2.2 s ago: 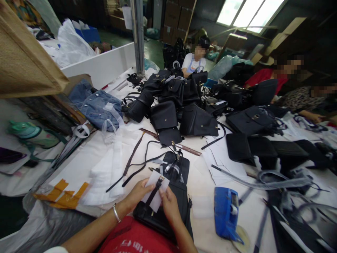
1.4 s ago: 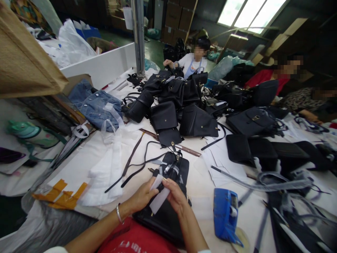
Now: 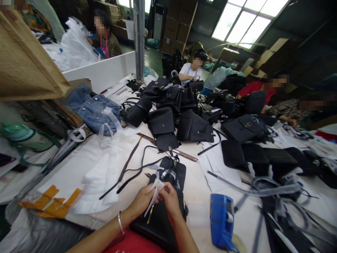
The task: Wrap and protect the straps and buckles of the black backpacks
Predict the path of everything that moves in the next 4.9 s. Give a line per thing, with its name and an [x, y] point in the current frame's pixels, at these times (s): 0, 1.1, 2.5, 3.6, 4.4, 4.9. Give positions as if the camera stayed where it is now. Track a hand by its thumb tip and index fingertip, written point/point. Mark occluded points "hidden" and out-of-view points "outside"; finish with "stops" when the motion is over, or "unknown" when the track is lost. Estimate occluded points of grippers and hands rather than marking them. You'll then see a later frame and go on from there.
black leather backpack: [163, 207] [170, 208] [175, 214] [169, 214] [166, 208] [167, 208]
white wrapping sheet: [155, 194] [166, 199] [165, 202] [160, 200] [155, 202] [160, 193]
left hand: [157, 188]/[162, 188] [161, 205]/[166, 205] [170, 206]/[164, 198] [164, 201]/[161, 195] [164, 197]/[162, 193] [163, 195]/[160, 187]
right hand: [159, 188]/[160, 188] [171, 194]/[168, 201] outside [216, 246]/[213, 248] [167, 195]/[168, 192] [163, 191]/[163, 191]

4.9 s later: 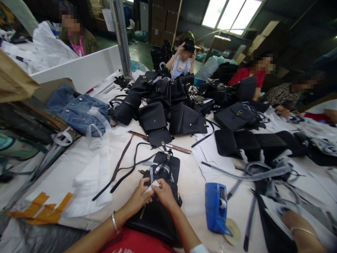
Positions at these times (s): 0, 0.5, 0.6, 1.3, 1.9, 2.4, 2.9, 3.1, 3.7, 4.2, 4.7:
black leather backpack: [158, 202] [158, 204] [158, 204] [161, 204] [165, 210] [165, 210] [162, 206] [162, 209] [157, 208] [158, 202] [158, 198]
white wrapping sheet: [151, 188] [145, 194] [143, 193] [141, 192] [144, 194] [143, 194] [142, 194] [144, 195] [144, 192] [144, 196] [141, 195]
left hand: [154, 190]/[151, 182] [144, 191]/[150, 195] [144, 192]/[151, 194] [152, 199]/[150, 193] [155, 203]/[152, 200] [154, 202]/[151, 200] [153, 199]/[151, 200] [150, 197]/[149, 199] [145, 205]/[147, 199] [146, 204]/[149, 197] [144, 189]/[145, 195]
right hand: [153, 187]/[155, 186] [146, 196]/[149, 190] [146, 195]/[147, 189] [177, 217]/[181, 199] [232, 227]/[232, 237] [236, 241]/[234, 246] unknown

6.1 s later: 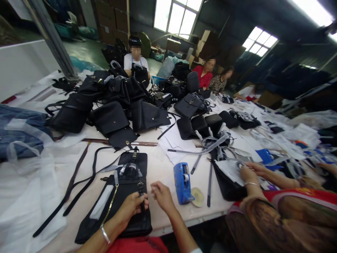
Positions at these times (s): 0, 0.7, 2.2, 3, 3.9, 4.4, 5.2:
black leather backpack: [124, 200] [133, 194] [128, 196] [128, 195] [130, 194] stops
white wrapping sheet: hidden [162, 191] [146, 195] [144, 189] [147, 187] [148, 189] [153, 188]
left hand: [147, 194]/[149, 196] [152, 185]/[153, 185] [146, 183]/[149, 178] [145, 179]/[148, 176] [149, 177]/[152, 176] [150, 178]/[152, 176] [157, 178]/[158, 175]
right hand: [155, 189]/[152, 187] [169, 190]/[169, 182] [153, 187]/[150, 187] [149, 179]/[150, 171] [153, 176]/[152, 177] [156, 175]/[154, 177] [158, 174]/[158, 178]

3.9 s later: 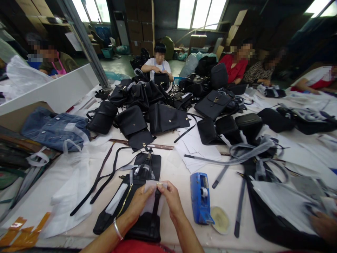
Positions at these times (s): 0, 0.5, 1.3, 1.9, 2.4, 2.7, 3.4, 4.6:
white wrapping sheet: [153, 197] [155, 199] [160, 200] [162, 203] [163, 203] [163, 204] [168, 198] [171, 201]
left hand: [155, 187]/[159, 185] [157, 188]/[160, 186] [163, 190]/[166, 186] [165, 190]/[168, 189] [166, 193]/[169, 187] unknown
right hand: [160, 186]/[159, 187] [162, 186]/[161, 187] [165, 185]/[166, 189] [169, 190]/[165, 191] [169, 189]/[168, 191] [168, 188]/[169, 192] [171, 194]/[172, 198] [174, 197]/[174, 204]

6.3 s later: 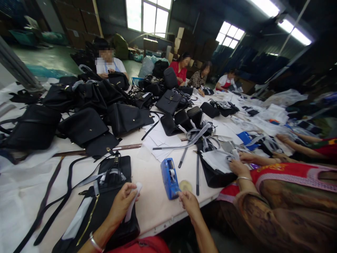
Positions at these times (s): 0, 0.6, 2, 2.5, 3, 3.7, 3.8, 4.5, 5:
black leather backpack: [105, 207] [104, 211] [102, 207] [102, 209] [100, 212] stops
white wrapping sheet: [133, 200] [135, 199] [136, 198] [132, 197] [128, 196] [129, 199] stops
left hand: [139, 189]/[136, 188] [138, 187]/[136, 187] [139, 185]/[137, 186] [129, 194]/[137, 197] [127, 196]/[133, 201] [134, 197]/[135, 201] stops
right hand: [181, 191]/[182, 198] [182, 200]/[182, 204] [142, 183]/[144, 187] [141, 191]/[140, 190] [133, 197]/[131, 198] [138, 217]/[138, 199] [158, 203]/[157, 191] [180, 191]/[180, 196] [180, 195]/[181, 199]

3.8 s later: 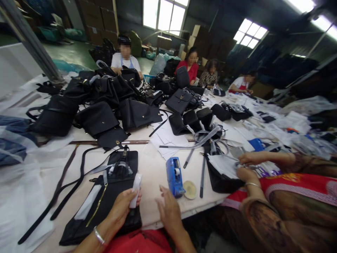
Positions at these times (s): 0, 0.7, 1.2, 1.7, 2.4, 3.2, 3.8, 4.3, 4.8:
black leather backpack: [110, 200] [110, 200] [108, 201] [110, 201] [111, 198] [111, 191] [105, 192] [110, 189] [114, 171]
white wrapping sheet: [88, 202] [88, 202] [88, 202] [88, 202] [88, 202] [88, 202] [88, 202] [94, 201] [108, 190]
left hand: [140, 190]/[141, 193] [142, 190]/[142, 194] [141, 190]/[142, 193] [142, 192]/[142, 195] [143, 193]/[142, 192] [137, 188]/[139, 191] [131, 189]/[127, 194] [90, 196]/[90, 189] [84, 184]/[87, 178]
right hand: [162, 199]/[162, 187] [185, 191]/[184, 195] [184, 194]/[185, 199] [154, 193]/[150, 193] [146, 191]/[147, 182] [138, 187]/[136, 189] [128, 203]/[129, 198] unknown

